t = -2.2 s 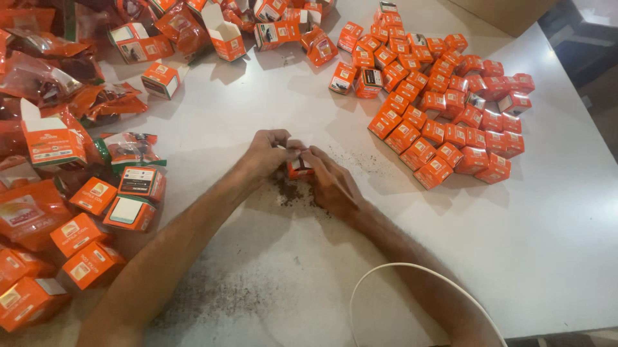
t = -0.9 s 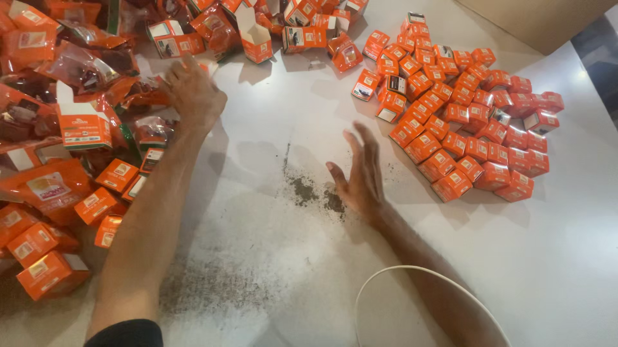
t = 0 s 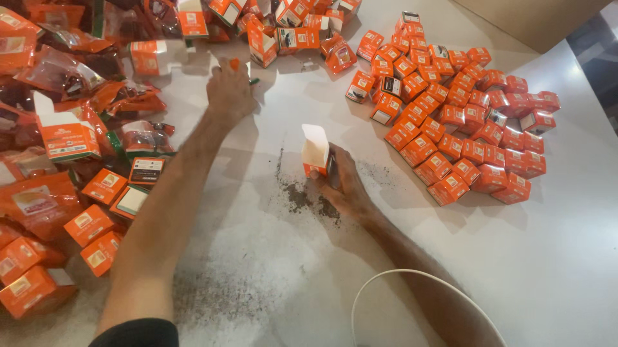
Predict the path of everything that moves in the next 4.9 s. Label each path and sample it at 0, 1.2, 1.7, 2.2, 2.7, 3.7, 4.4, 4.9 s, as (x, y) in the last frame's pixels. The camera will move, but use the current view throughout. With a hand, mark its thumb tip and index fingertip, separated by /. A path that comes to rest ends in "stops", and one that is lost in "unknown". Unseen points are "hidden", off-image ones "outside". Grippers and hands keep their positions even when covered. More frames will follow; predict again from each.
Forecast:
small orange carton: (317, 160) (316, 176) (309, 173) (306, 172) (312, 173) (385, 121) stops
small orange carton: hidden (220, 52) (220, 52) (220, 52) (220, 52) (220, 44) (342, 158) (319, 163)
orange and green plastic pouch: (236, 69) (313, 175) (308, 170) hidden hidden hidden hidden hidden
orange and green plastic pouch: (338, 55) (338, 55) (338, 55) (338, 55) (338, 55) (338, 55) (340, 55) (295, 118)
left hand: (260, 86)/(242, 67) (313, 180)/(316, 165) (308, 167)/(306, 159) (303, 166)/(304, 163) (309, 183)/(310, 159) (251, 62)/(215, 26) (341, 74)/(353, 52) (302, 121)/(297, 106)
right hand: (312, 174)/(325, 143) (309, 187)/(315, 161) (305, 187)/(324, 158) (305, 187)/(324, 155) (319, 183)/(318, 157) (325, 171)/(353, 134) (340, 164)/(354, 133) (313, 180)/(327, 151)

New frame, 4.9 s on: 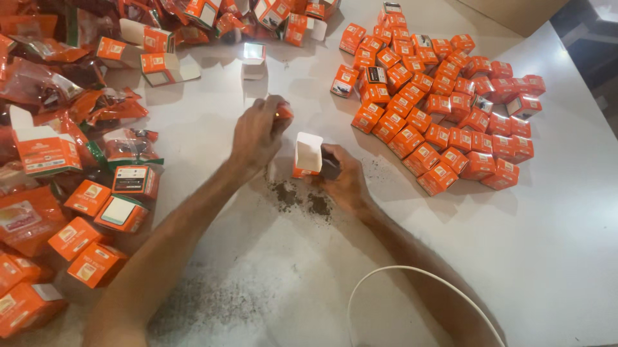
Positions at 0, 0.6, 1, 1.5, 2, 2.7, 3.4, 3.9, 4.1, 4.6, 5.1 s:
small orange carton: (308, 160) (313, 168) (310, 164) (304, 167) (300, 170) (306, 169) (371, 121) stops
small orange carton: hidden hidden hidden hidden (265, 51) (265, 51) (266, 45) (335, 136) (335, 136) (317, 145) (319, 153)
small orange carton: (253, 60) (253, 60) (253, 60) (253, 60) (253, 60) (253, 60) (253, 60) (253, 60) (253, 60) (234, 110) (209, 148)
orange and green plastic pouch: (281, 117) (307, 169) (306, 162) hidden hidden hidden hidden hidden hidden hidden hidden
orange and green plastic pouch: hidden hidden hidden hidden hidden hidden hidden hidden hidden (291, 92) (311, 113)
left hand: (289, 119)/(283, 104) (299, 184)/(303, 160) (303, 165)/(308, 147) (301, 156)/(302, 150) (302, 160)/(302, 158) (300, 177)/(306, 165) (288, 68)/(285, 39) (303, 80)/(312, 45) (272, 43)/outside (295, 112)/(289, 92) (316, 139)/(301, 115)
right hand: (304, 177)/(316, 148) (308, 186)/(316, 157) (306, 184)/(318, 156) (306, 184)/(311, 153) (303, 183)/(306, 158) (304, 183)/(326, 159) (362, 138)/(377, 112) (333, 148)/(354, 116) (327, 152)/(343, 120) (318, 158)/(327, 130) (319, 162)/(322, 145)

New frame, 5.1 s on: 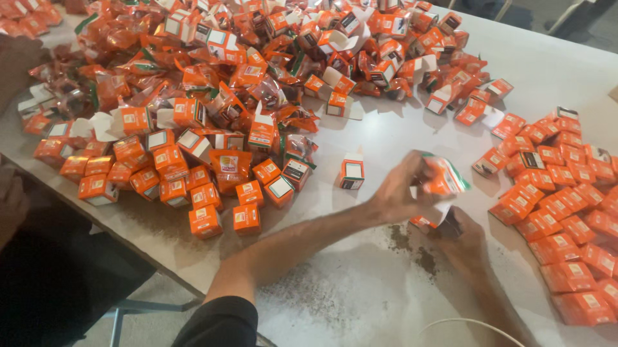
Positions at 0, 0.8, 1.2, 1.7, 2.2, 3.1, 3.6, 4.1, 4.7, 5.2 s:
small orange carton: (432, 218) (429, 227) (421, 216) (417, 216) (418, 218) (425, 222) (488, 216) stops
small orange carton: (351, 173) (351, 173) (351, 173) (351, 173) (351, 173) (351, 173) (386, 173) (428, 225) (421, 218) (428, 216)
orange and green plastic pouch: (442, 178) (428, 215) (418, 215) hidden hidden hidden hidden hidden hidden hidden
orange and green plastic pouch: (298, 148) (298, 148) (298, 148) (298, 148) (298, 148) (298, 148) (298, 148) (311, 159) (325, 171) (397, 239)
orange and green plastic pouch: (293, 118) (293, 118) (293, 118) (293, 118) (293, 118) (293, 118) (293, 118) (288, 119) (335, 139) (325, 133)
left hand: (437, 203)/(431, 176) (428, 227)/(422, 220) (409, 213)/(406, 190) (408, 209)/(410, 203) (411, 205)/(412, 209) (410, 233)/(419, 223) (379, 182)/(381, 156) (315, 129)/(310, 106) (341, 141)/(328, 130) (393, 254)/(395, 223)
right hand: (426, 227)/(435, 213) (408, 239)/(422, 208) (407, 235)/(423, 210) (413, 235)/(422, 210) (410, 236)/(421, 222) (409, 237)/(438, 211) (399, 240)/(425, 202) (412, 235)/(443, 203) (404, 232)/(426, 201) (396, 236)/(432, 196)

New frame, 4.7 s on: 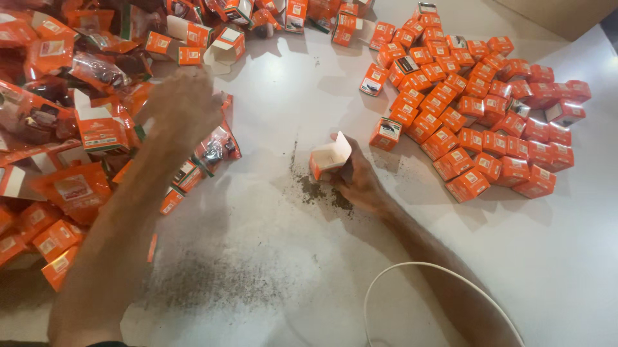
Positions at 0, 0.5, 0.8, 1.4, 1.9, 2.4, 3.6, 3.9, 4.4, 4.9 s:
small orange carton: (385, 134) (385, 134) (385, 134) (385, 134) (385, 134) (385, 134) (385, 134) (385, 134) (385, 134) (429, 127)
orange and green plastic pouch: (216, 147) (315, 187) (295, 183) (328, 172) (324, 167) (322, 163) hidden hidden hidden hidden
orange and green plastic pouch: (214, 106) (197, 105) stops
left hand: (227, 104)/(207, 96) (320, 198)/(313, 169) (286, 194)/(287, 174) (316, 183)/(318, 168) (319, 182)/(325, 158) (316, 161)/(318, 156) (312, 179)/(319, 162) (317, 177)/(317, 171) (309, 191)/(320, 172) (300, 179)/(298, 155)
right hand: (323, 174)/(333, 137) (317, 181)/(337, 131) (320, 172)/(340, 138) (321, 187)/(330, 144) (318, 187)/(325, 153) (319, 188)/(334, 142) (329, 186)/(340, 144) (320, 186)/(338, 142) (322, 183)/(329, 132) (381, 81)/(405, 53)

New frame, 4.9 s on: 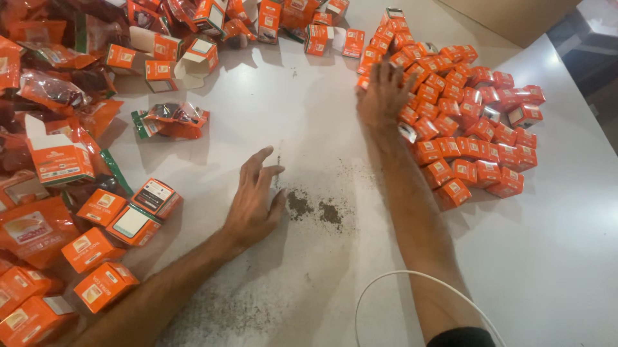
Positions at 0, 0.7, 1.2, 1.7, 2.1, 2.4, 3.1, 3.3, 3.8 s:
small orange carton: (406, 133) (412, 138) (418, 143) stops
small orange carton: (351, 42) (351, 42) (351, 42) (302, 82) (315, 122) (315, 122) (315, 122) (299, 127) (331, 187)
orange and green plastic pouch: hidden hidden (297, 0) (280, 70) (270, 100) (270, 100) (270, 100) (279, 103) (298, 110)
left hand: (284, 193)/(281, 169) (298, 205)/(296, 172) (307, 216)/(305, 184) (304, 220)/(309, 182) (312, 221)/(315, 187) (311, 223)/(317, 189) (257, 163)/(235, 121) (244, 160)/(246, 128) (298, 149)/(317, 128)
right hand: (357, 89)/(378, 61) (374, 60)/(377, 37) outside (269, 78)/(271, 61) (182, 12)/outside (186, 49)/(175, 2) (241, 99)/(239, 71) (282, 122)/(279, 97) (325, 204)/(339, 172)

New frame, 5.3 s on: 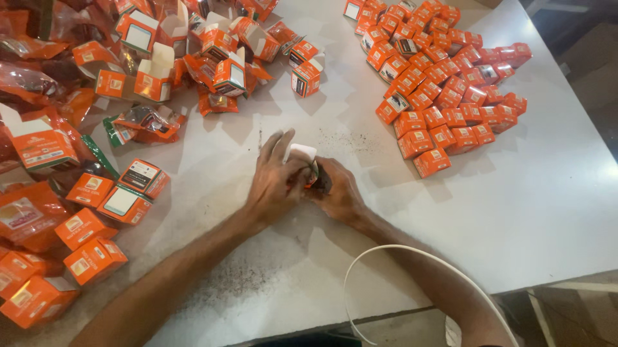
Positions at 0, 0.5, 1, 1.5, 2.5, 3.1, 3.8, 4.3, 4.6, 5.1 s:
small orange carton: (307, 172) (302, 170) (298, 174) (302, 176) (370, 105) stops
small orange carton: (306, 79) (306, 79) (306, 79) (306, 79) (326, 90) (308, 162) (316, 169) (308, 167) (308, 169) (302, 169)
orange and green plastic pouch: (218, 102) (218, 102) (218, 102) (218, 102) (218, 102) (233, 121) (307, 160) (302, 167) (304, 168) (298, 168)
left hand: (305, 175)/(310, 162) (299, 169)/(297, 151) (297, 169)/(295, 170) (294, 188)/(299, 173) (328, 100)/(322, 81) (236, 150)/(238, 130) (302, 181)/(302, 174) (297, 182)/(301, 177) (298, 181)/(303, 159) (289, 165)/(283, 144)
right hand: (301, 192)/(311, 158) (305, 191)/(310, 156) (302, 190)/(308, 178) (306, 189)/(317, 164) (337, 148)/(357, 116) (305, 179)/(311, 148) (304, 191)/(306, 168) (307, 189)/(307, 164) (304, 191)/(306, 166) (302, 196)/(306, 156)

